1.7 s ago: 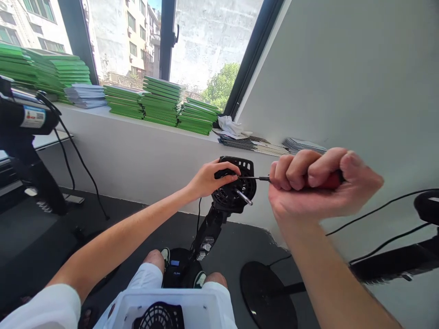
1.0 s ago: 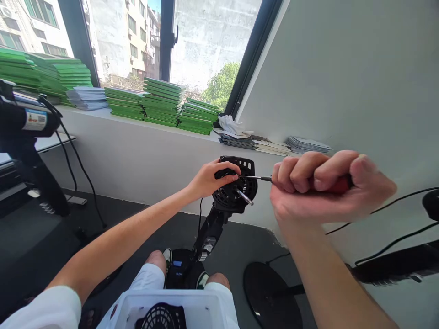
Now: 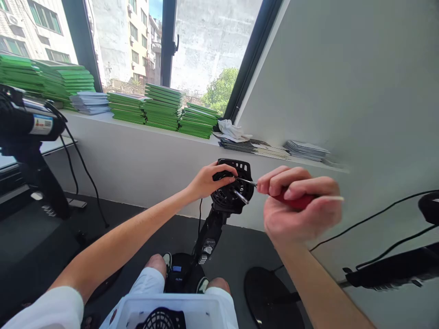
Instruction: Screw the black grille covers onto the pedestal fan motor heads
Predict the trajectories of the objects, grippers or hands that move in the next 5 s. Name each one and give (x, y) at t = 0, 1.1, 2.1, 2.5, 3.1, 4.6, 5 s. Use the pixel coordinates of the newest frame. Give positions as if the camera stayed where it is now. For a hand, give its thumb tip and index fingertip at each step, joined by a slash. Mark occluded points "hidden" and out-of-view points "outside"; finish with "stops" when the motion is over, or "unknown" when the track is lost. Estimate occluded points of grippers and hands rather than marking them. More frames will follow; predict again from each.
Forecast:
red-handled screwdriver: (281, 194) (265, 182) (267, 181) (270, 179) (273, 180) (276, 177) (270, 180)
left hand: (234, 178)/(237, 175) (225, 178)/(235, 171) (223, 178)/(233, 171) (223, 177)/(234, 172) (228, 176)/(235, 173) (220, 164)/(226, 158) (221, 162)/(226, 158)
right hand: (329, 186)/(292, 199) (260, 186)/(274, 180) (264, 183)/(272, 167) (270, 178)/(276, 171) (268, 177)/(276, 172) (269, 176)/(280, 171) (270, 183)/(275, 171)

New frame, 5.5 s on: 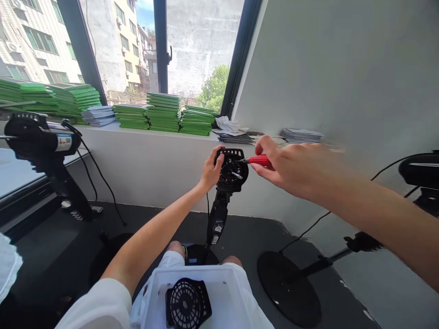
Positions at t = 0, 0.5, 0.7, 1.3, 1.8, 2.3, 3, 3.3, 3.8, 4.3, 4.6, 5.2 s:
red-handled screwdriver: (255, 161) (258, 158) (257, 158) (258, 158) (264, 161) (260, 162) (260, 163) (259, 207) (257, 296) outside outside (230, 307)
black grille cover: (187, 303) (187, 303) (187, 303) (187, 303) (187, 303) (187, 303) (187, 303) (187, 303) (188, 320) (187, 312) stops
left hand: (221, 153)/(225, 148) (222, 153)/(226, 148) (226, 152)/(229, 148) (228, 151)/(233, 149) (228, 151)/(232, 149) (228, 151)/(232, 148) (228, 151)/(232, 148) (209, 171)/(212, 157) outside (196, 291)/(207, 288) (213, 291)/(217, 288) (223, 293)/(225, 301)
right hand: (253, 160)/(260, 155) (255, 155)/(267, 153) (254, 159)/(257, 152) (254, 162)/(264, 156) (258, 159)/(272, 160) (257, 163)/(262, 158) (254, 161)/(269, 157) unknown

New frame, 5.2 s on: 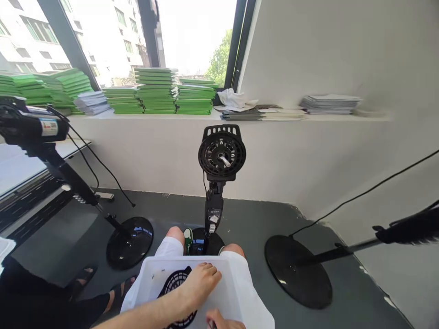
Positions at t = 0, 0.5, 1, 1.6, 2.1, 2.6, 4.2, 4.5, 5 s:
red-handled screwdriver: (216, 307) (222, 270) (227, 244) (228, 155) (226, 155) (226, 155) (174, 117) (185, 128) (202, 141)
small metal screw: hidden (205, 259) (208, 231) hidden hidden hidden (215, 153) stops
left hand: (219, 283)/(222, 290) (205, 254)/(209, 238) (198, 226)/(200, 206) (220, 161)/(208, 126) (219, 161)/(209, 132) (220, 160)/(210, 134) (214, 153)/(213, 152) stops

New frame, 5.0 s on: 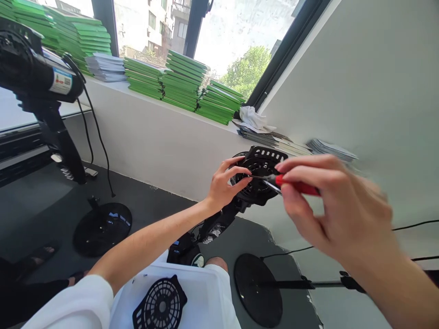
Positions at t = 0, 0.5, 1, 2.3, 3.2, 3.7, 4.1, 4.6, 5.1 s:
red-handled screwdriver: (285, 183) (288, 208) (303, 205) (287, 210) (281, 213) (287, 200) (298, 195) (295, 191) (287, 193)
left hand: (251, 176)/(251, 175) (249, 176)/(251, 172) (247, 179)/(251, 174) (250, 183)/(250, 180) (240, 183)/(245, 181) (244, 179)/(247, 176) (245, 178)/(248, 176) (246, 188)/(252, 173) (260, 163)/(262, 144)
right hand: (280, 186)/(273, 183) (297, 219)/(300, 220) (301, 210)/(311, 211) (289, 213)/(296, 204) (285, 214)/(290, 199) (294, 207)/(297, 193) (301, 196)/(312, 194) (300, 194)/(307, 188) (291, 196)/(291, 187)

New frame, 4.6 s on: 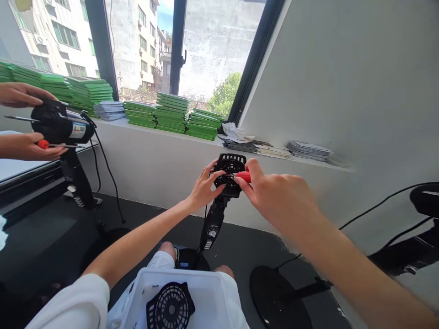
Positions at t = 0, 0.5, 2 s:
left hand: (223, 185)/(225, 173) (227, 165)/(227, 151) (225, 165)/(225, 153)
right hand: (242, 177)/(250, 174) (238, 180)/(240, 175) (241, 179)/(247, 175)

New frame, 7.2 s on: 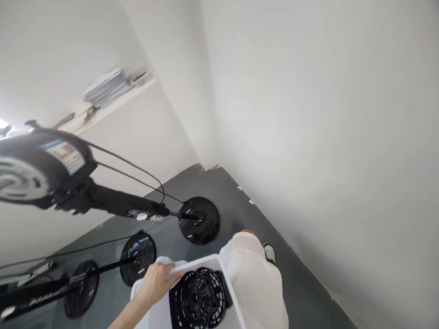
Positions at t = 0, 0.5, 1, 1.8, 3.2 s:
red-handled screwdriver: hidden hidden (252, 308) outside (161, 303)
white plastic tray: (189, 300) outside outside outside outside
black grille cover: (199, 298) (199, 298) (199, 298) (174, 299) (155, 262)
left hand: (179, 269)/(175, 277) (157, 287)/(162, 286) (146, 323)/(153, 307) (155, 328)/(161, 308) (86, 316)/(106, 295)

